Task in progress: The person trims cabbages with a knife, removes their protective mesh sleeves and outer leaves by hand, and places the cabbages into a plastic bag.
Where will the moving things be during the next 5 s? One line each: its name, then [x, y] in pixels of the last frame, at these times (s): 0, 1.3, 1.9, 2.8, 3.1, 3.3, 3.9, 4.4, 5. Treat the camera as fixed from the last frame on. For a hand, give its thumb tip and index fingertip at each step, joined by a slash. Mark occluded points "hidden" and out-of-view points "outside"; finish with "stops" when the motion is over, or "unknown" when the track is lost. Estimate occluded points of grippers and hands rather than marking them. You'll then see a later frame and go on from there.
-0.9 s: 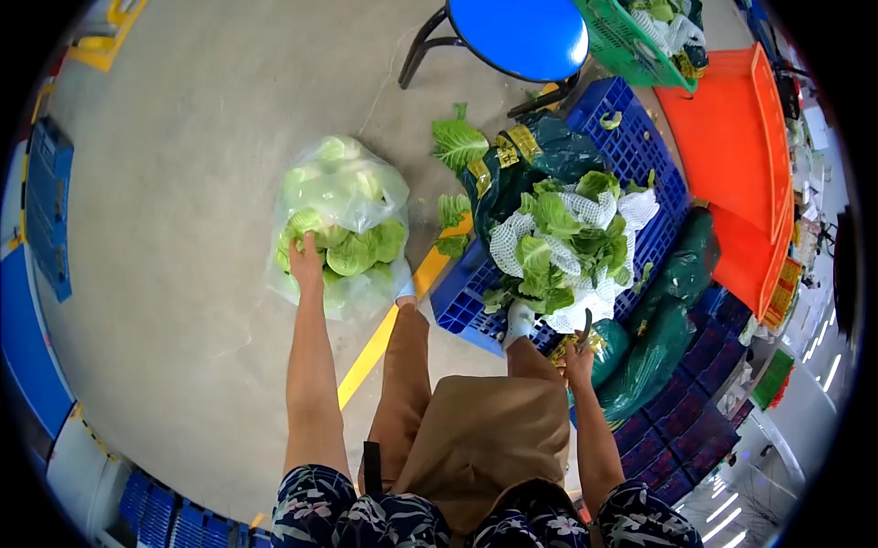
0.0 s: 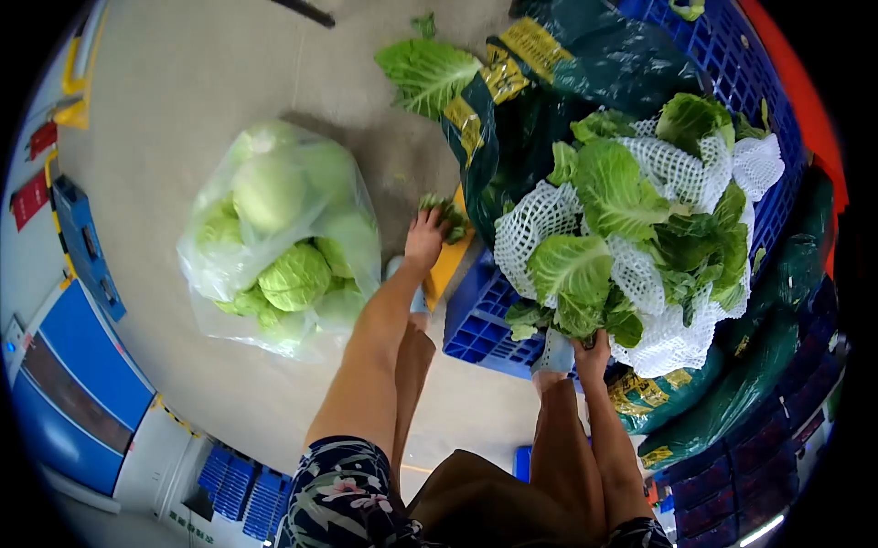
curved knife: [589, 338] [780, 198] [708, 280] [703, 317] [769, 357] hidden hidden [777, 146] outside
dark green plastic sack with leaves and mesh sleeves: [617, 205] [617, 205] [640, 211] [667, 237] [759, 253] hidden hidden hidden hidden
large veined cabbage leaf: [428, 74] [430, 38] hidden hidden hidden hidden hidden hidden hidden
white foam mesh sleeve: [756, 164] [776, 177] [714, 231] [730, 250] [815, 291] hidden hidden hidden hidden
pointed cabbage leaf: hidden [749, 135] [749, 135] [749, 135] [749, 135] [749, 135] [749, 135] [756, 143] outside
clump of leaves with a white mesh sleeve: hidden hidden hidden [511, 309] [511, 332] [545, 291] [487, 107] stops
left hand: [440, 235]/[447, 215] [444, 73]/[437, 74] [647, 238]/[646, 222] [681, 279]/[698, 240] [791, 354]/[810, 301] unknown
right hand: [577, 336]/[590, 325] [759, 209]/[760, 198] [709, 299]/[710, 277] [695, 323]/[700, 314] [758, 364]/[764, 349] unknown

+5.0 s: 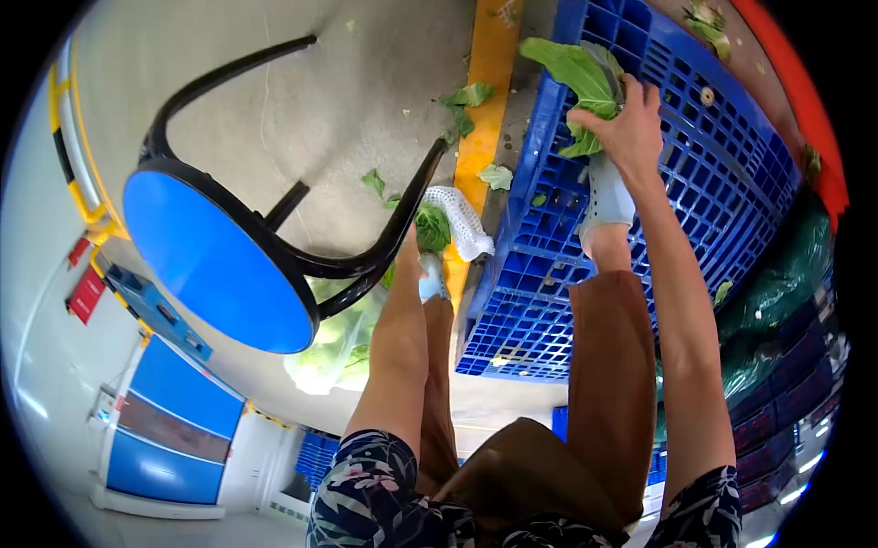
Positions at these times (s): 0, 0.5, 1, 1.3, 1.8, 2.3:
curved knife: [608, 68] [560, 96] hidden hidden hidden hidden
pointed cabbage leaf: [582, 82] [540, 126] hidden hidden hidden hidden
clump of leaves with a white mesh sleeve: [450, 225] [482, 222] hidden hidden hidden hidden
left hand: [437, 229]/[398, 230] [469, 211]/[448, 198] unknown
right hand: [587, 109]/[632, 75] [585, 151]/[575, 106] unknown

